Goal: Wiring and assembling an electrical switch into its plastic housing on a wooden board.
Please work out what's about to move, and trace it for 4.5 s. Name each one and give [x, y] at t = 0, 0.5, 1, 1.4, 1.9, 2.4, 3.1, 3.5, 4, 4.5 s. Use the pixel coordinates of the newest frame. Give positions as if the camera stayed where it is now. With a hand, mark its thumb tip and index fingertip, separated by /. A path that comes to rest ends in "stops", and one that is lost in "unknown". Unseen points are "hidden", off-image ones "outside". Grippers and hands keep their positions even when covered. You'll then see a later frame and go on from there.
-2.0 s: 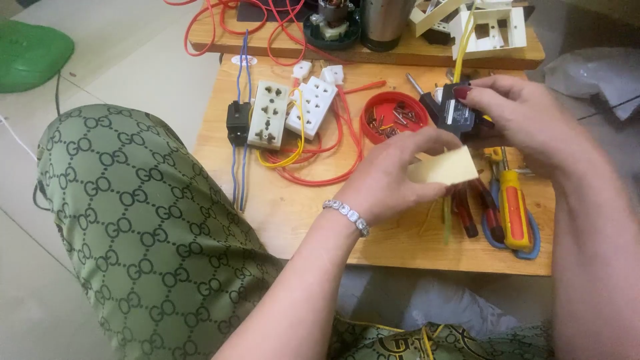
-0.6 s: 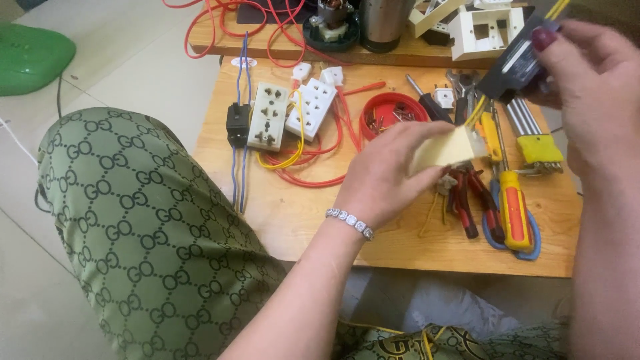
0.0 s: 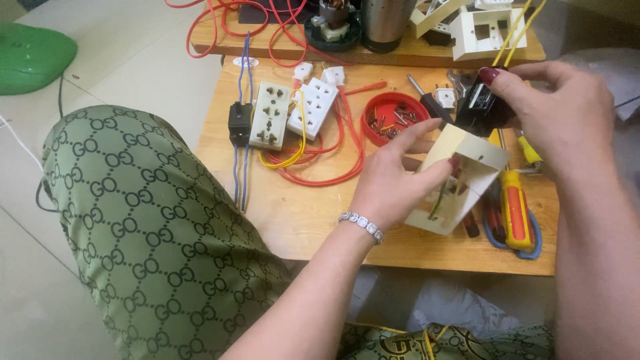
cream plastic switch housing: [456, 180] [458, 191] [402, 192] [392, 180] stops
black switch with yellow wires: [484, 105] [519, 77] [581, 96] [432, 144] [325, 127] [349, 130] [340, 137] [349, 137] [351, 136] [359, 138]
short green wire: [437, 203] [476, 178] [506, 158] [421, 226] [347, 195] [353, 206] [339, 210] [351, 213] [349, 215] [344, 214]
short yellow wire: [477, 119] [477, 123] [513, 150] [429, 220] [356, 191] [363, 201] [351, 205] [360, 208] stops
left hand: [447, 171]/[438, 124] [456, 187]/[451, 153] [389, 164]/[377, 154] [377, 129]/[375, 124] [305, 106]/[334, 124] [330, 123]/[355, 129] [325, 126]/[341, 142] [329, 127]/[355, 138] [333, 123]/[358, 141] [351, 121]/[356, 140]
right hand: [497, 83]/[517, 80] [546, 50]/[576, 45] [621, 79]/[598, 79] [433, 124]/[441, 119] [473, 161]/[477, 164] [455, 214]/[482, 200] [440, 189]/[431, 183] [493, 164]/[494, 162] [438, 192]/[442, 185] [425, 185]/[421, 182]

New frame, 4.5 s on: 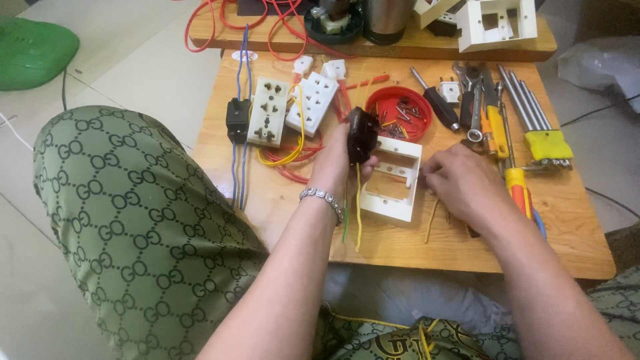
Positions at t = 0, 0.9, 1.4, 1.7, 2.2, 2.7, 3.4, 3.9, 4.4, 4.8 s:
black switch with yellow wires: [361, 135] [385, 143] [383, 139] [346, 124] [345, 127] [351, 124] [348, 116] [342, 123] [358, 124] [371, 129]
orange tester screwdriver: [487, 130] [487, 130] [487, 130] [487, 130] [487, 130] [494, 134] [537, 87] [461, 145] [413, 164] [418, 169]
short green wire: [346, 212] [351, 229] [353, 228] [357, 215] [351, 215] [349, 201] [333, 206] [332, 211] [332, 219] [327, 221]
short yellow wire: [359, 208] [357, 217] [360, 213] [358, 197] [357, 198] [367, 199] [343, 192] [343, 196] [344, 199] [342, 201]
short yellow wire: [431, 220] [452, 223] stops
left hand: [352, 118]/[359, 137] [369, 128]/[383, 152] [367, 123]/[384, 146] [328, 118]/[354, 123] [324, 114]/[355, 123] [330, 113]/[361, 118] [328, 106]/[349, 119] [319, 110]/[351, 131] [336, 115]/[361, 137] [354, 110]/[366, 144]
right hand: [429, 182]/[426, 179] [474, 168]/[480, 150] [478, 155]/[482, 153] [498, 176]/[505, 178] [499, 151]/[516, 141] [493, 152]/[505, 143] [509, 146]/[497, 135] [447, 163]/[431, 156] [429, 164]/[422, 175] [431, 165]/[436, 196]

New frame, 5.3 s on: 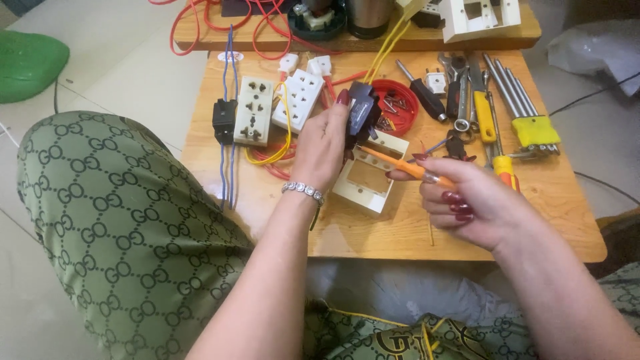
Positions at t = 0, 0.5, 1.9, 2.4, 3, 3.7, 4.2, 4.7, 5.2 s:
black switch with yellow wires: [361, 114] [349, 124] [351, 123] [354, 123] [349, 114] [354, 117] [359, 117] [360, 119] [352, 113]
orange tester screwdriver: [405, 167] [385, 151] [381, 155] [381, 154] [375, 144] [375, 151] [392, 156] [376, 152] [366, 148]
short green wire: [315, 218] [317, 220] [326, 220] [326, 220] [332, 215] [321, 219] [321, 220] hidden hidden
short yellow wire: [330, 201] [328, 203] hidden hidden [326, 222] [331, 220] [333, 222] [327, 223] hidden
left hand: [341, 105]/[351, 135] [334, 112]/[347, 134] [333, 112]/[350, 135] [338, 109]/[353, 136] [323, 100]/[353, 122] [329, 104]/[343, 124] [336, 107]/[352, 135] [335, 107]/[352, 141] [322, 106]/[345, 140]
right hand: [422, 159]/[392, 172] [408, 161]/[401, 154] [409, 167]/[400, 171] [407, 154]/[402, 158] [401, 149]/[398, 147] [406, 164]/[397, 169] [405, 152]/[394, 166] [403, 165]/[389, 168] [388, 157]/[376, 148]

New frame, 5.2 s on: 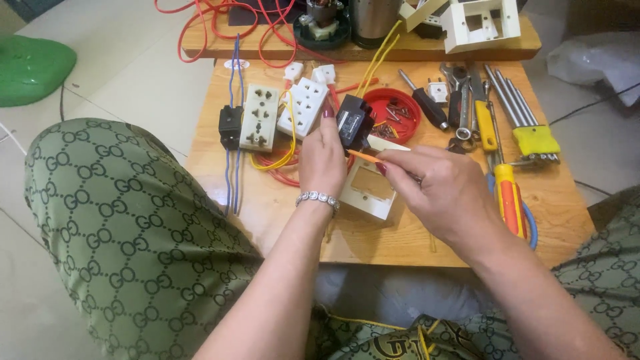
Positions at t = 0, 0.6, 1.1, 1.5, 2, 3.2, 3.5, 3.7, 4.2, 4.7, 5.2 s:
black switch with yellow wires: [354, 122] [360, 121] [354, 123] [357, 122] [357, 117] [349, 120] [349, 120] [351, 123] [331, 115] [382, 135] [417, 130]
orange tester screwdriver: [368, 158] [382, 166] [381, 165] [369, 164] [361, 161] [364, 159] [368, 162] [385, 168] [453, 150] [413, 190] [413, 190]
left hand: [324, 115]/[347, 148] [328, 109]/[350, 146] [326, 115]/[346, 149] [325, 113]/[346, 146] [329, 112]/[352, 137] [320, 115]/[340, 138] [322, 120]/[339, 143] [325, 118]/[344, 147] [299, 111]/[330, 132] [348, 116]/[362, 134] [350, 149]/[346, 122]
right hand: [390, 166]/[377, 157] [393, 173]/[370, 185] [382, 176]/[373, 161] [389, 180]/[376, 164] [389, 174]/[386, 190] [391, 168]/[380, 157] [380, 177]/[384, 168] [388, 178]/[382, 164] [451, 162]/[466, 158] [381, 126]/[386, 125] [419, 135]/[445, 119]

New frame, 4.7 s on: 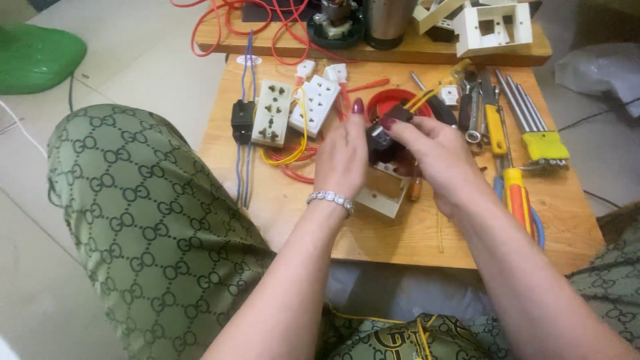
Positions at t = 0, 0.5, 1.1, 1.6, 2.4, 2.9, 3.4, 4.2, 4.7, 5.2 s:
cream plastic switch housing: [383, 188] [383, 188] [386, 175] [420, 188] [349, 129] [364, 116] [358, 105] [370, 105] [405, 126] [395, 130]
black switch with yellow wires: [389, 135] [423, 131] [443, 132] [466, 131] [464, 122] [453, 128] [425, 140] [417, 142] [423, 130] [391, 129]
left hand: [356, 114]/[368, 133] [355, 148]/[353, 121] [354, 164]/[356, 163] [399, 158]/[363, 149] [352, 122]/[366, 114] [340, 102]/[345, 93] [356, 100]/[320, 86] [374, 105]/[341, 71] [402, 124]/[382, 94] [361, 118]/[377, 111]
right hand: [389, 126]/[392, 125] [425, 136]/[450, 122] [454, 125]/[449, 116] [475, 113]/[459, 104] [474, 126]/[462, 80] [456, 136]/[447, 111] [419, 151]/[428, 120] [417, 147]/[423, 124] [414, 136]/[438, 121] [449, 117]/[453, 97]

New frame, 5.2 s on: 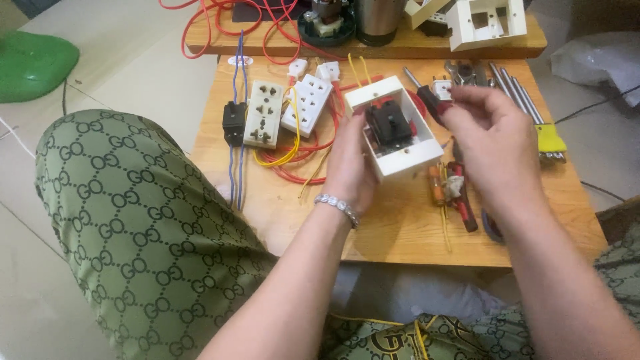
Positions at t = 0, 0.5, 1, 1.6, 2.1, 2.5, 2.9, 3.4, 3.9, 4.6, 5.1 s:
cream plastic switch housing: [393, 128] [403, 126] [407, 123] [402, 114] [395, 114] [400, 114] [401, 111] [397, 114] [378, 116] [400, 135] [400, 131]
black switch with yellow wires: [389, 127] [401, 129] [405, 127] [402, 118] [397, 117] [404, 115] [403, 111] [398, 115] [375, 118] [400, 135] [394, 133]
left hand: [358, 117]/[374, 110] [385, 115]/[387, 92] [396, 124]/[383, 87] [398, 121]/[356, 87] [393, 123]/[375, 101] [397, 124]/[385, 101] [398, 121]/[385, 98] [395, 120]/[382, 97] [363, 115]/[359, 101] [393, 127]/[394, 117] [391, 127]/[390, 112]
right hand: [446, 114]/[450, 94] [425, 129]/[414, 128] [430, 127]/[424, 112] [398, 158]/[412, 108] [394, 145]/[433, 111] [405, 141]/[424, 109] [401, 140]/[423, 108] [397, 142]/[419, 109] [396, 137]/[413, 96] [419, 142]/[418, 116] [427, 129]/[434, 98]

